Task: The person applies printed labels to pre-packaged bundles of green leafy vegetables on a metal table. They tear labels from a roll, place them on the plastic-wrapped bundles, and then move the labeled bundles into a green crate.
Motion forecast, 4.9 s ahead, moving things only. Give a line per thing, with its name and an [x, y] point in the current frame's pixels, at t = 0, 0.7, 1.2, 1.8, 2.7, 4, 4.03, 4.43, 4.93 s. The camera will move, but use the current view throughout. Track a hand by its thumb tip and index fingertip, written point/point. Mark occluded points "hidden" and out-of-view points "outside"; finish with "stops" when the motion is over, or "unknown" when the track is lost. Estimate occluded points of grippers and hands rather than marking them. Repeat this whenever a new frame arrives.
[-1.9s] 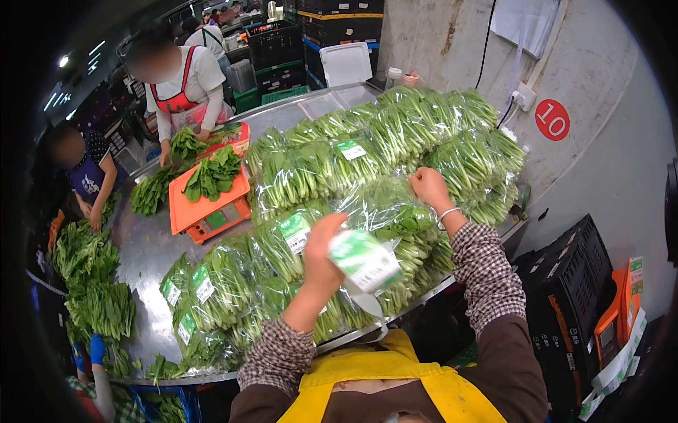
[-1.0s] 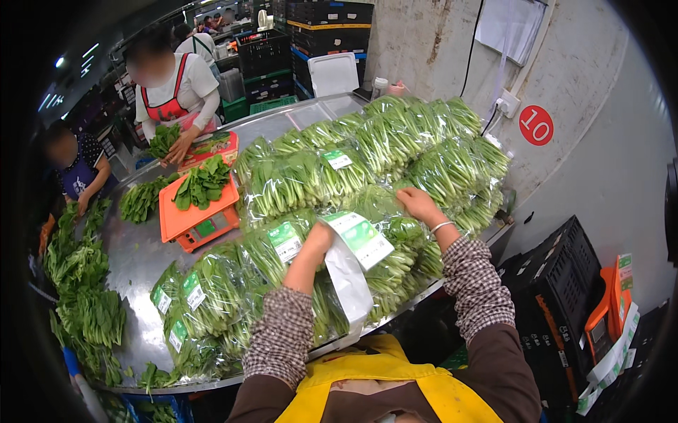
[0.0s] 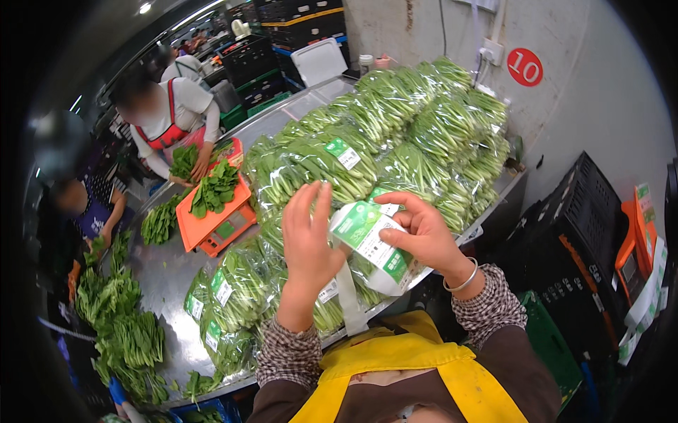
strip of label backing paper: [362, 254] [363, 283] [327, 256] [293, 271] [335, 250] [380, 170] [379, 169] [361, 149] [339, 151]
green and white label: [358, 224] [353, 264] [314, 243] [290, 148] [280, 158] stops
green and white label: hidden hidden [353, 256] [292, 258] [332, 231] [441, 113] stops
green and white label: hidden hidden hidden hidden hidden [389, 171] [387, 171] [381, 86] [374, 98]
green and white label: hidden hidden hidden hidden hidden [419, 175] [416, 180] [387, 140] [357, 163]
left hand: [342, 227]/[331, 189] [355, 251]/[338, 226] [310, 241]/[302, 241] [270, 261]/[262, 261] [327, 220]/[305, 210] [369, 159]/[369, 139] [366, 160]/[365, 140] [335, 159]/[333, 153] [325, 152]/[323, 140]
right hand: [384, 234]/[377, 202] [359, 247]/[353, 232] [302, 219]/[298, 213] [281, 141]/[286, 135] [333, 213]/[325, 204] [387, 150]/[380, 138] [385, 148]/[380, 137] [382, 76]/[384, 70] [360, 154]/[345, 134]

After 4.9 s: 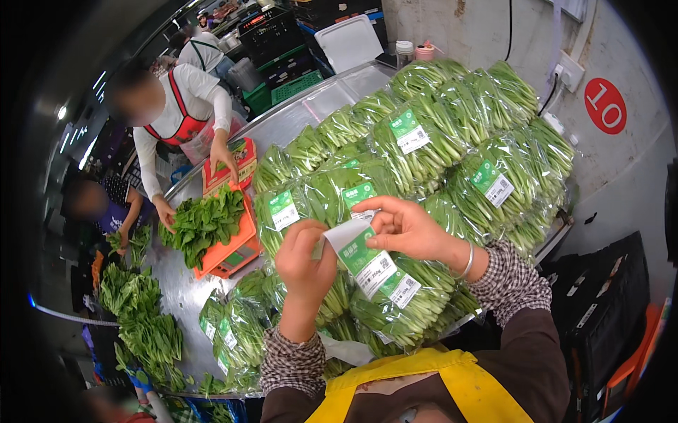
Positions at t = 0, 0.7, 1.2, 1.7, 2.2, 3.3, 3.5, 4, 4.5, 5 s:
strip of label backing paper: [344, 241] [388, 237] [405, 231] [380, 226] [423, 267] [365, 358] [361, 353] [352, 372] hidden hidden
green and white label: [367, 261] [404, 244] [478, 92] [434, 107] [452, 113] hidden hidden hidden [452, 111] [452, 111]
bag of leafy greens: [235, 368] [235, 368] [235, 368] [235, 368] [235, 368] [235, 368] [235, 368] [235, 368] [235, 368] [252, 358]
left hand: [327, 238]/[322, 228] [380, 232]/[373, 222] [440, 163]/[439, 161] [406, 181]/[409, 179] [407, 251]/[426, 243] [360, 372]/[358, 368] [360, 377]/[356, 371] [342, 402]/[336, 393] [236, 370]/[222, 369] [229, 348]/[218, 344]
right hand: [372, 247]/[356, 209] [427, 212]/[427, 204] [489, 81]/[488, 74] [436, 117]/[441, 94] [451, 140]/[453, 118] outside/[396, 419] outside outside [376, 377]/[379, 362] [347, 340]/[350, 331]

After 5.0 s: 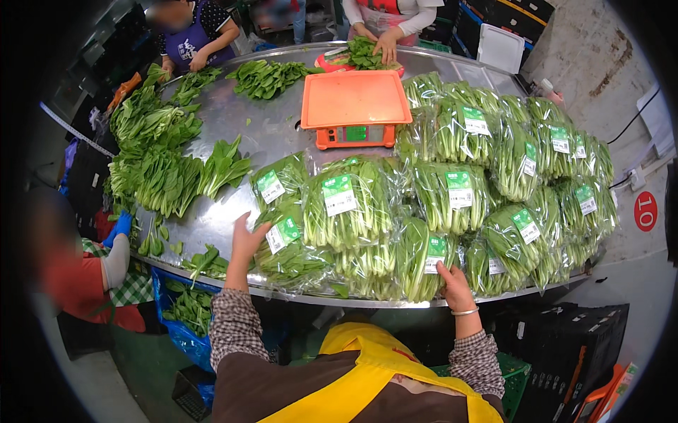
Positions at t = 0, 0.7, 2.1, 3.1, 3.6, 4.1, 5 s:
bag of leafy greens: [291, 249] [273, 263] [218, 160] [420, 404] [431, 400] [473, 421] [433, 412]
bag of leafy greens: [426, 259] [419, 245] [368, 293] [481, 382] [451, 396] stops
bag of leafy greens: hidden hidden [384, 236] [499, 370] [488, 382] stops
left hand: [266, 226]/[249, 216] [250, 263]/[252, 244] [211, 175]/[190, 165] outside/[391, 395] [411, 416]/[411, 390] outside/[464, 412] outside
right hand: [438, 265]/[435, 260] [442, 258]/[436, 229] [388, 301]/[402, 275] [486, 383]/[494, 377] [457, 397]/[465, 387] [463, 416]/[469, 407] [439, 416]/[457, 414]

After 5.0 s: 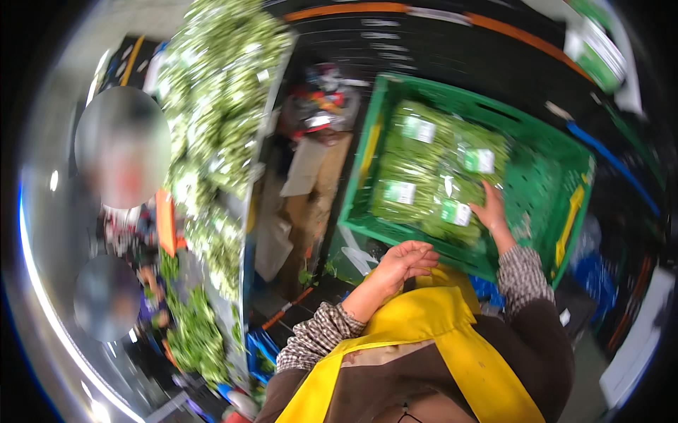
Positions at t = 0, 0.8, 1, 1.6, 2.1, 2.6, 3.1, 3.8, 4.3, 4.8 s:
bag of leafy greens: [198, 227] [198, 227] [198, 227] hidden hidden hidden hidden [245, 210] [296, 236] [364, 213]
bag of leafy greens: hidden [244, 261] [244, 260] [190, 245] [219, 217] [223, 268] [208, 307] [270, 268] [322, 285] [360, 273]
bag of leafy greens: hidden [231, 221] [231, 226] [240, 230] [245, 246] [255, 267] [252, 264] [539, 216] [507, 235] [507, 235]
bag of leafy greens: hidden hidden hidden hidden [217, 222] [222, 239] [210, 231] [531, 173] stops
left hand: [424, 249]/[431, 248] [227, 282]/[234, 279] [229, 276]/[234, 273] [175, 264]/[169, 256] [197, 226]/[195, 212] [216, 285]/[218, 278] [205, 319]/[201, 321] [232, 284]/[200, 261] [287, 313]/[256, 279] [328, 296]/[305, 250]
right hand: [471, 206]/[484, 180] [215, 224]/[230, 205] [216, 236]/[231, 216] [228, 238]/[233, 226] [237, 258]/[232, 233] [240, 273]/[239, 250] [239, 257]/[236, 247] [554, 205]/[555, 190] [540, 181]/[549, 155] [478, 188]/[480, 161]

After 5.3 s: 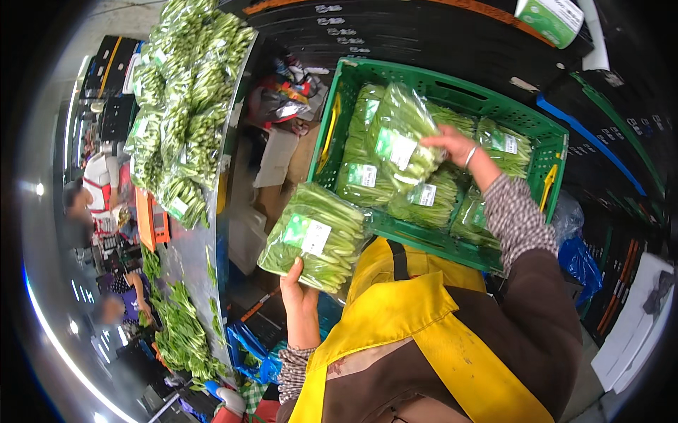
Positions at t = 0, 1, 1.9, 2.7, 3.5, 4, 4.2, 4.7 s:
bag of leafy greens: [403, 135] [383, 110] stops
bag of leafy greens: [314, 237] [369, 177] stops
bag of leafy greens: [182, 201] [182, 201] [183, 196] [183, 231] [270, 160] [441, 194] [431, 194] [433, 198]
bag of leafy greens: hidden hidden [180, 134] [253, 117] [439, 131] [447, 128] stops
left hand: [299, 260]/[295, 244] [262, 226]/[264, 222] [187, 205]/[183, 210] [183, 246]/[183, 239] [235, 170]/[259, 152] [420, 211]/[418, 178] [395, 216]/[399, 190] [220, 172]/[217, 167]
right hand: [421, 142]/[420, 129] [388, 134]/[390, 124] [193, 101]/[200, 104] [309, 106]/[305, 109] [452, 140]/[473, 137] [462, 187]/[469, 186] [446, 191]/[465, 187] [376, 112]/[383, 96]

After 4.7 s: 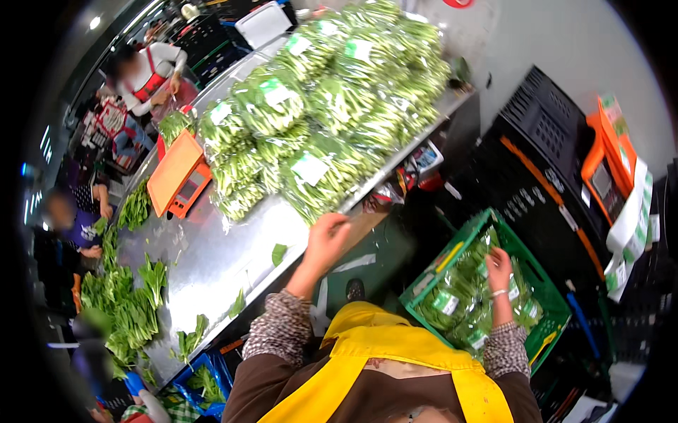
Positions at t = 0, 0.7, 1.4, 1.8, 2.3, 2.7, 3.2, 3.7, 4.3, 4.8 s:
green and white label: [219, 112] [223, 112] [190, 167] [315, 207] [547, 328] [514, 353] [532, 326] hidden hidden hidden
green and white label: [358, 49] [358, 49] [358, 49] [358, 49] [358, 49] [358, 49] [358, 49] [366, 53] [365, 48] [307, 46]
bag of leafy greens: [270, 103] [270, 103] [270, 103] [270, 103] [270, 103] [270, 103] [270, 103] [274, 109] [232, 129] [232, 130]
bag of leafy greens: [320, 178] [319, 180] [441, 250] [532, 319] [532, 313] [532, 313] [532, 313] hidden hidden hidden
bag of leafy greens: [224, 127] [222, 124] [200, 169] [326, 206] [544, 328] [513, 354] [524, 339] hidden hidden hidden
bag of leafy greens: [362, 58] [362, 58] [362, 58] [362, 58] [362, 58] [362, 58] [362, 58] [370, 60] [365, 57] [300, 55]
left hand: [349, 228]/[346, 219] [212, 121]/[216, 125] [228, 160]/[236, 153] [282, 205]/[295, 195] [501, 301]/[500, 296] [466, 322]/[464, 320] [268, 179]/[263, 177] [276, 116]/[256, 119] [223, 140]/[215, 137] [221, 141]/[223, 139]
right hand: [484, 258]/[492, 249] [346, 171]/[355, 177] [463, 258]/[456, 255] [542, 324]/[547, 324] [529, 330]/[527, 317] [513, 350]/[518, 340] [429, 192]/[432, 179] [386, 56]/[409, 68] [389, 56]/[394, 59] [325, 52]/[325, 52]

